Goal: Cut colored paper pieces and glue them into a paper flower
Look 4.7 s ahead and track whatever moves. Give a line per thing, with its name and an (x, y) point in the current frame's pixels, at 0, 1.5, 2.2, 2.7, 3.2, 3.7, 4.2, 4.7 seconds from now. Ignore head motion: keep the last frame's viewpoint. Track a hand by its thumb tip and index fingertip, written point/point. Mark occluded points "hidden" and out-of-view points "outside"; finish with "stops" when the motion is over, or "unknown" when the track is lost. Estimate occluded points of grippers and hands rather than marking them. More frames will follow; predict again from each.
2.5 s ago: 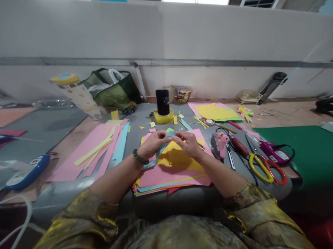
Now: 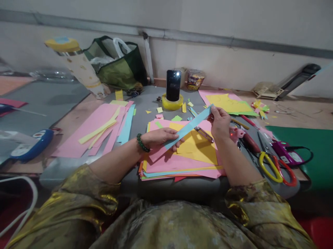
light blue paper strip: (188, 127) (200, 123) (170, 146) (169, 146) (172, 139) (180, 159) stops
pink paper strip: (159, 154) (166, 149) (145, 181) (144, 182) (158, 151) (167, 139) (171, 118) (168, 122)
left hand: (183, 137)/(182, 142) (178, 143)/(178, 149) (184, 132)/(185, 137) (183, 131)/(184, 136) (175, 123)/(179, 126) (162, 115)/(166, 108) (172, 116)/(178, 115) (170, 115)/(172, 116)
right hand: (211, 103)/(211, 111) (224, 100)/(224, 107) (187, 115)/(186, 120) (186, 116)/(185, 118) (192, 113)/(190, 118) (176, 134)/(164, 133) (172, 129)/(174, 139) (174, 136)/(174, 142)

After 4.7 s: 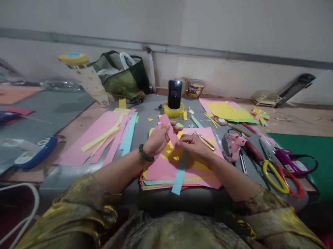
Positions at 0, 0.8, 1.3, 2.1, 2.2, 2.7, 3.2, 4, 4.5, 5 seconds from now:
pink paper strip: (170, 130) (172, 132) (177, 147) (179, 153) (178, 153) (178, 150) (175, 135) (172, 125) (182, 143) (182, 138)
thin metal knife: (243, 163) (243, 163) (243, 163) (243, 163) (243, 163) (243, 163) (243, 163) (243, 163) (246, 159) (247, 156)
left hand: (172, 123)/(174, 124) (176, 120)/(177, 126) (189, 134)/(186, 146) (191, 140)/(188, 151) (191, 140)/(188, 151) (189, 139)/(175, 148) (179, 126)/(167, 138) (170, 115)/(162, 118) (188, 151)/(180, 154) (190, 151)/(182, 147)
right hand: (176, 144)/(176, 150) (178, 146)/(179, 152) (182, 132)/(185, 131) (184, 132)/(184, 138) (184, 131)/(184, 138) (183, 130)/(184, 134) (171, 145)/(174, 151) (178, 139)/(184, 148) (210, 145)/(213, 148) (252, 165)/(246, 168)

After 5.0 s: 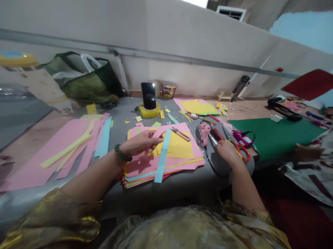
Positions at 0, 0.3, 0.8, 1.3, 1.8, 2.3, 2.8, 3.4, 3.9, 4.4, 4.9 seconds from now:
pink paper strip: (159, 133) (155, 134) (157, 136) (159, 141) (157, 141) (145, 133) (144, 132) (146, 135) (146, 131) (157, 132) (158, 133)
short pink paper strip: hidden hidden hidden hidden hidden hidden hidden hidden (140, 143) (153, 151) (153, 151)
thin metal knife: (214, 140) (229, 146) (180, 145) (172, 139) (185, 135) (214, 148) (203, 142) (190, 137) stops
left hand: (166, 143)/(160, 141) (165, 141)/(162, 139) (167, 143)/(162, 142) (168, 137)/(166, 149) (167, 138)/(164, 149) (151, 123)/(153, 123) (152, 121)/(148, 123) (153, 124)/(149, 127) (152, 123)/(144, 126) (154, 131)/(155, 137) (156, 129)/(153, 138)
right hand: (218, 146)/(215, 150) (228, 151)/(227, 158) (190, 153)/(193, 162) (181, 148)/(183, 156) (194, 146)/(194, 154) (223, 154)/(225, 159) (207, 146)/(212, 155) (158, 147)/(149, 147) (154, 142)/(147, 147) (154, 134)/(159, 126) (155, 131)/(160, 124)

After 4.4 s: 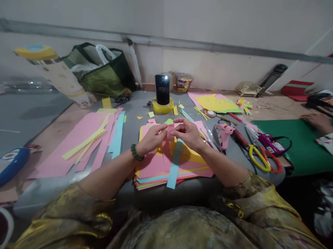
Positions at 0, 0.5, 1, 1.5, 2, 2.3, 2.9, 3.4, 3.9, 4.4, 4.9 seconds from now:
pink paper strip: (171, 131) (173, 132) (173, 132) (174, 132) (174, 132) (173, 132) (167, 126) (167, 130) (172, 139) (170, 131) (171, 131)
thin metal knife: (212, 142) (212, 142) (212, 142) (212, 142) (212, 142) (212, 142) (212, 142) (212, 142) (212, 142) (212, 142) (192, 147)
left hand: (168, 129)/(168, 136) (171, 128)/(166, 137) (171, 129)/(164, 137) (172, 129)/(168, 141) (171, 130)/(164, 140) (174, 134)/(173, 137) (172, 127)/(165, 133) (174, 134)/(170, 134) (172, 139)/(168, 142) (175, 133)/(168, 137) (175, 129)/(170, 137)
right hand: (168, 133)/(173, 124) (169, 131)/(175, 122) (170, 129)/(175, 122) (169, 129)/(173, 122) (169, 127)/(173, 128) (168, 128)/(174, 133) (165, 132)/(170, 136) (167, 136)/(174, 141) (176, 135)/(181, 141) (214, 146)/(215, 150) (197, 156)/(196, 166)

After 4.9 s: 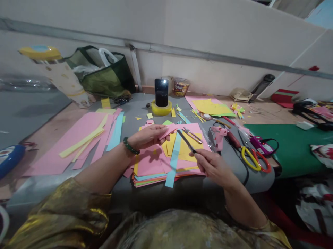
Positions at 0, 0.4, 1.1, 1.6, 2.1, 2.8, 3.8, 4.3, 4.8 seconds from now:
pink paper strip: (169, 130) (169, 131) (172, 133) (171, 137) (149, 132) (146, 131) stops
short pink paper strip: (164, 161) (164, 161) (164, 161) (164, 161) (162, 156) (159, 143) (165, 144) (169, 147) (173, 141)
thin metal knife: (188, 144) (185, 143) (187, 143) (187, 138) (169, 142) (163, 140) (172, 135) (178, 136) (184, 132)
left hand: (173, 129)/(168, 137) (173, 130)/(167, 137) (177, 134)/(173, 142) (179, 138)/(172, 145) (155, 137)/(150, 136) (152, 114)/(147, 120) (169, 145)/(175, 140) (165, 158)/(173, 159) (171, 142)/(176, 144)
right hand: (193, 153)/(192, 164) (187, 151)/(185, 160) (189, 148)/(184, 144) (195, 145)/(190, 141) (169, 157)/(176, 156) (172, 153)/(170, 153) (172, 146)/(173, 151) (168, 147)/(168, 144) (175, 138)/(175, 141)

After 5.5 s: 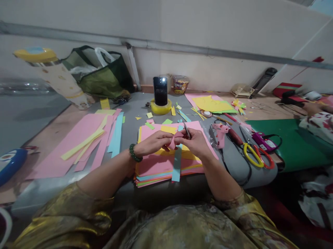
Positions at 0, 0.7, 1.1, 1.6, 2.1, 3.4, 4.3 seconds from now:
short pink paper strip: (174, 142) (175, 139) (174, 140) (172, 138) (170, 135) (167, 132) (169, 139)
thin metal knife: (187, 131) (186, 130) (186, 130) (183, 131) (186, 126) (189, 145) (184, 146)
left hand: (176, 142)/(174, 148) (182, 143)/(179, 147) (181, 142)/(177, 148) (173, 141)/(169, 144) (177, 136)/(171, 138) (174, 128)/(173, 132) (174, 139)/(171, 146)
right hand: (175, 139)/(176, 140) (173, 133)/(176, 138) (173, 133)/(177, 139) (171, 135)/(175, 138) (173, 138)/(178, 133) (191, 153)/(191, 164) (185, 153)/(189, 163)

